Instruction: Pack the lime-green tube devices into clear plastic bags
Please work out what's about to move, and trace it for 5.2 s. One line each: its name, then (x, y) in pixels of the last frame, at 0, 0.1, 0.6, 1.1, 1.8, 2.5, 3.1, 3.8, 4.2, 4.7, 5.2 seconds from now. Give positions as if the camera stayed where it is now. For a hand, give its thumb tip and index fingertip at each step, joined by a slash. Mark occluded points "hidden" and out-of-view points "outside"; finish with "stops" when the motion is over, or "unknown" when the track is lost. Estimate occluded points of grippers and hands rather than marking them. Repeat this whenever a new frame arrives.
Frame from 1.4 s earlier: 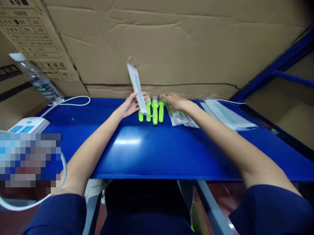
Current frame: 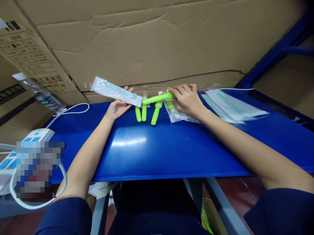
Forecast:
lime-green tube with clear cap: (161, 97) (160, 97) (153, 102) (152, 104) (142, 100) (138, 99) (136, 95) (136, 97) (137, 96) (137, 97) (139, 100)
clear plastic bag with paper insert: (116, 92) (115, 92) (123, 95) (132, 95) (128, 93) (133, 96) (135, 94) (135, 97) (136, 95) (136, 96) (137, 99)
left hand: (125, 102)/(128, 87) (124, 100)/(127, 86) (135, 103)/(138, 88) (147, 98)/(149, 95) (135, 93)/(138, 92) (142, 97)/(146, 97) (148, 103)/(150, 100) (145, 105)/(147, 100) (150, 106)/(148, 101) (153, 110)/(151, 104) (160, 107)/(157, 106)
right hand: (171, 99)/(166, 89) (170, 99)/(167, 90) (159, 108)/(161, 98) (156, 109)/(160, 102) (157, 113)/(156, 105) (157, 111)/(154, 108) (157, 110)/(160, 111) (158, 112)/(156, 114) (157, 110)/(159, 113) (157, 105)/(162, 108) (162, 99)/(166, 101)

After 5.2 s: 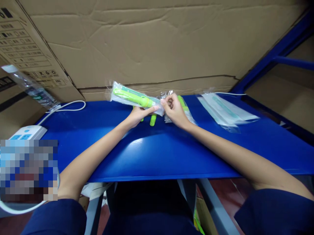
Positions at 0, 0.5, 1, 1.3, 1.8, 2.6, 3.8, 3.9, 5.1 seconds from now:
lime-green tube with clear cap: hidden hidden hidden hidden hidden (126, 99) (157, 59) (176, 52) (197, 107)
lime-green tube with clear cap: (154, 119) (154, 119) (154, 119) (154, 119) (154, 119) (154, 119) (154, 119) (154, 119) (152, 110)
lime-green tube with clear cap: (142, 119) (142, 119) (142, 119) (142, 119) (142, 119) (142, 119) (142, 119) (142, 119) (143, 104)
lime-green tube with clear cap: (136, 117) (136, 117) (136, 117) (136, 117) (136, 117) (136, 117) (136, 117) (136, 117) (134, 103)
clear plastic bag with paper insert: (136, 99) (135, 101) (135, 100) (133, 99) (132, 98) (131, 96) (157, 59) (175, 50) (198, 111)
left hand: (159, 107)/(155, 106) (166, 112)/(161, 104) (160, 114)/(156, 108) (159, 114)/(157, 108) (159, 117)/(156, 109) (160, 116)/(155, 108) (152, 107)/(147, 99) (149, 106)/(147, 101) (152, 121)/(153, 116)
right hand: (160, 99)/(164, 102) (162, 98)/(165, 97) (160, 101)/(160, 108) (158, 105)/(159, 111) (155, 109)/(158, 113) (154, 107)/(158, 112) (187, 70)/(185, 76) (203, 65)/(198, 69) (188, 106)/(191, 100)

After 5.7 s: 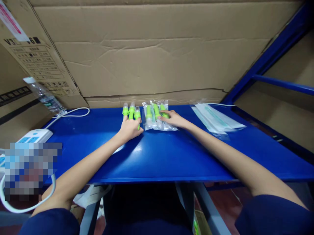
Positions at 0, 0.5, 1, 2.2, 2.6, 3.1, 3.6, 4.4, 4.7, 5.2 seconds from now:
lime-green tube with clear cap: (137, 117) (132, 120) (132, 120) (124, 100) (157, 112) (155, 112) (162, 110) (159, 114) (161, 114) (164, 112)
lime-green tube with clear cap: (132, 112) (125, 113) (125, 113) hidden (128, 112) stops
lime-green tube with clear cap: (125, 112) (115, 118) (113, 118) hidden (120, 115) stops
clear plastic bag with paper insert: hidden (205, 115) (202, 116) (154, 117) (153, 118) (153, 118) (153, 117) (134, 117) (133, 116) (129, 115)
left hand: (140, 127)/(139, 123) (139, 125)/(135, 117) (136, 124)/(134, 118) (130, 111)/(124, 102) (148, 124)/(146, 114) (141, 115)/(137, 100) (131, 113)/(132, 111) (138, 120)/(137, 111) (141, 121)/(139, 111) (137, 117)/(135, 109)
right hand: (157, 118)/(160, 112) (195, 110)/(202, 105) (198, 112)/(198, 108) (161, 119)/(158, 105) (161, 115)/(164, 95) (164, 116)/(162, 103) (167, 117)/(167, 108) (167, 119)/(164, 111) (168, 121)/(165, 110) (171, 119)/(168, 108)

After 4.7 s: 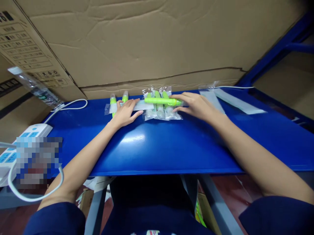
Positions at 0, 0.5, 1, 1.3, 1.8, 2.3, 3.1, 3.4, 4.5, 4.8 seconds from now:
lime-green tube with clear cap: (164, 102) (168, 99) (164, 104) (161, 106) (156, 108) (150, 108) (140, 111) (137, 111) (136, 113) (136, 114)
clear plastic bag with paper insert: (132, 106) (129, 105) (132, 106) (135, 109) (134, 110) (135, 112) (133, 112) (133, 112) (135, 113) (135, 115)
left hand: (141, 111)/(139, 100) (137, 107)/(134, 98) (143, 110)/(140, 99) (146, 113)/(145, 105) (142, 111)/(144, 106) (145, 111)/(147, 106) (147, 113)/(150, 106) (146, 113)/(149, 106) (149, 119)/(153, 109) (151, 117)/(155, 112)
right hand: (172, 109)/(169, 98) (175, 108)/(173, 95) (173, 109)/(169, 98) (170, 110)/(166, 99) (167, 109)/(165, 103) (161, 108)/(165, 102) (158, 111)/(161, 111) (159, 111)/(161, 107) (163, 112)/(162, 113) (163, 110)/(161, 112)

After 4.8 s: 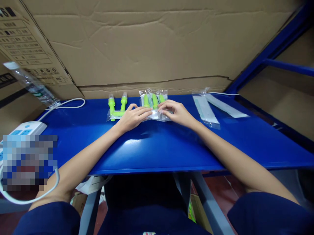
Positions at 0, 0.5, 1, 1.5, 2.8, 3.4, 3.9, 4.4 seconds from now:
clear plastic bag with paper insert: (133, 115) (132, 112) (130, 110) (130, 109) (133, 115) (135, 113) (131, 116) (136, 117)
left hand: (149, 118)/(152, 113) (145, 115)/(155, 114) (143, 115)/(157, 113) (143, 115)/(159, 114) (143, 114)/(154, 113) (152, 117)/(155, 112) (147, 115)/(151, 118) (148, 117)/(154, 113)
right hand: (160, 111)/(158, 113) (163, 108)/(159, 112) (162, 105)/(158, 110) (157, 108)/(159, 105) (156, 117)/(150, 107) (153, 116)/(151, 110) (148, 122)/(148, 118) (151, 120)/(150, 115)

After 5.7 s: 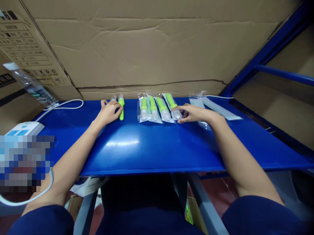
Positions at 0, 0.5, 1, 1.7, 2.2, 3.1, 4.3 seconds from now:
lime-green tube with clear cap: (121, 106) (121, 106) (119, 107) (122, 102) (138, 96) (161, 105) (162, 101)
clear plastic bag with paper insert: (199, 107) (202, 113) (197, 108) (164, 115) (159, 113) (161, 114) (161, 114)
left hand: (122, 108)/(122, 111) (122, 110)/(123, 110) (126, 113)/(125, 112) (125, 107)/(127, 105) (137, 112)/(140, 109) (143, 120)/(150, 117) (137, 110)/(140, 108)
right hand: (178, 121)/(172, 112) (192, 109)/(202, 107) (197, 103)/(198, 97) (163, 115)/(161, 99) (158, 112)/(159, 102) (171, 96)/(169, 99) (180, 88)/(162, 95)

